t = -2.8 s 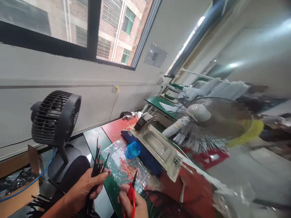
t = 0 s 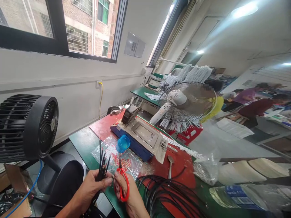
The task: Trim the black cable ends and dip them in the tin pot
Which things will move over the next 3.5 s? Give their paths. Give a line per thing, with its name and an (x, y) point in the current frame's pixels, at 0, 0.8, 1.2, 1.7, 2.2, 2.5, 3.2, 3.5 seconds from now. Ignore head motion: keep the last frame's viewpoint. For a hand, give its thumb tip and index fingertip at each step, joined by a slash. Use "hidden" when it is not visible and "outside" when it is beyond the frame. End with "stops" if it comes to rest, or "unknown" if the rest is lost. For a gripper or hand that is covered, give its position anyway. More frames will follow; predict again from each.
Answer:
red-handled scissors: (122, 178) (118, 181) (119, 182) (119, 184) (120, 181) (119, 184) (105, 192) (101, 189)
bundle of black cables: (100, 177) (99, 181) (99, 180) (99, 179) (101, 181) (100, 181) (96, 178) (93, 179)
left hand: (113, 178)/(112, 178) (111, 175)/(109, 189) (112, 176)/(112, 187) (112, 175)/(110, 186) (114, 180)/(116, 190) (112, 178)/(113, 186) (105, 169)/(105, 173) (105, 168)/(103, 174)
right hand: (116, 171)/(115, 185) (114, 174)/(110, 186) (116, 173)/(111, 186) (114, 176)/(109, 186) (116, 174)/(113, 186) (115, 176)/(113, 188) (105, 193)/(101, 183) (102, 190)/(99, 186)

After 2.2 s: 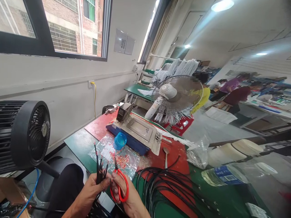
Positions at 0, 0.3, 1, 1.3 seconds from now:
red-handled scissors: (118, 178) (118, 181) (104, 191) (100, 188)
bundle of black cables: (99, 180) (99, 181) (94, 179) (91, 180)
left hand: (113, 178)/(115, 187) (110, 177)/(112, 184) (103, 168)/(103, 173) (102, 167)/(101, 174)
right hand: (114, 171)/(112, 184) (113, 174)/(112, 185) (104, 192)/(100, 183) (101, 189)/(98, 186)

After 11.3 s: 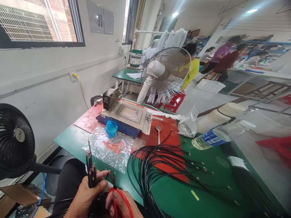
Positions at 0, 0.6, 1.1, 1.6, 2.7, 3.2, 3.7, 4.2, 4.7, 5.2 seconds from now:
red-handled scissors: (116, 195) (133, 192) (120, 185) (118, 187) (176, 198) (146, 185) (120, 174) (119, 177) (115, 187) (117, 186)
bundle of black cables: (92, 182) (91, 185) (93, 188) (92, 187) hidden (85, 185) (81, 188) (87, 184) (89, 175) (92, 174)
single black cable: (107, 177) (105, 181) (107, 188) (106, 186) (142, 184) hidden hidden hidden hidden hidden
single black cable: hidden hidden hidden hidden hidden (97, 168) (102, 182) (103, 178) (102, 172) (103, 171)
left hand: (107, 179)/(107, 172) (105, 183)/(106, 178) (110, 189)/(116, 186) (108, 188)/(114, 184) unknown
right hand: (116, 189)/(106, 210) (126, 175)/(120, 188) (114, 176)/(111, 188) (110, 178)/(103, 185) (161, 175)/(161, 180) unknown

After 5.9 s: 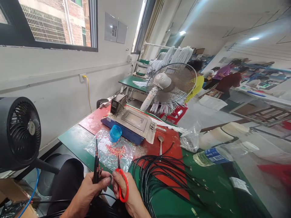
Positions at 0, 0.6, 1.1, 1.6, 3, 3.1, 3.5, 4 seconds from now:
red-handled scissors: (121, 179) (120, 183) (119, 185) (120, 186) (121, 191) (116, 191) (104, 193) (133, 141)
bundle of black cables: (96, 179) (97, 181) (97, 182) (98, 182) (94, 180) (93, 179) (90, 179) (69, 176)
single black cable: (110, 179) (109, 181) (109, 183) (109, 183) (104, 185) (101, 184) (99, 186) (122, 172)
left hand: (111, 177)/(112, 178) (111, 177)/(111, 187) (111, 179)/(109, 190) (111, 180)/(109, 193) (107, 174)/(109, 181) (105, 172)/(107, 177) (101, 170)/(103, 173) (77, 169)/(82, 169)
right hand: (114, 170)/(112, 185) (113, 173)/(110, 188) (113, 175)/(109, 194) (114, 176)/(110, 192) (111, 181)/(112, 185) (112, 186)/(108, 182) (105, 194)/(98, 185) (125, 138)/(125, 138)

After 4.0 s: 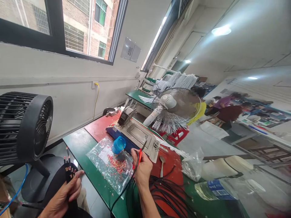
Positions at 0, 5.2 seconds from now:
red-handled scissors: (140, 156) (147, 133)
single black cable: (126, 187) (133, 159)
right hand: (132, 151)/(131, 151) (144, 131)/(143, 133)

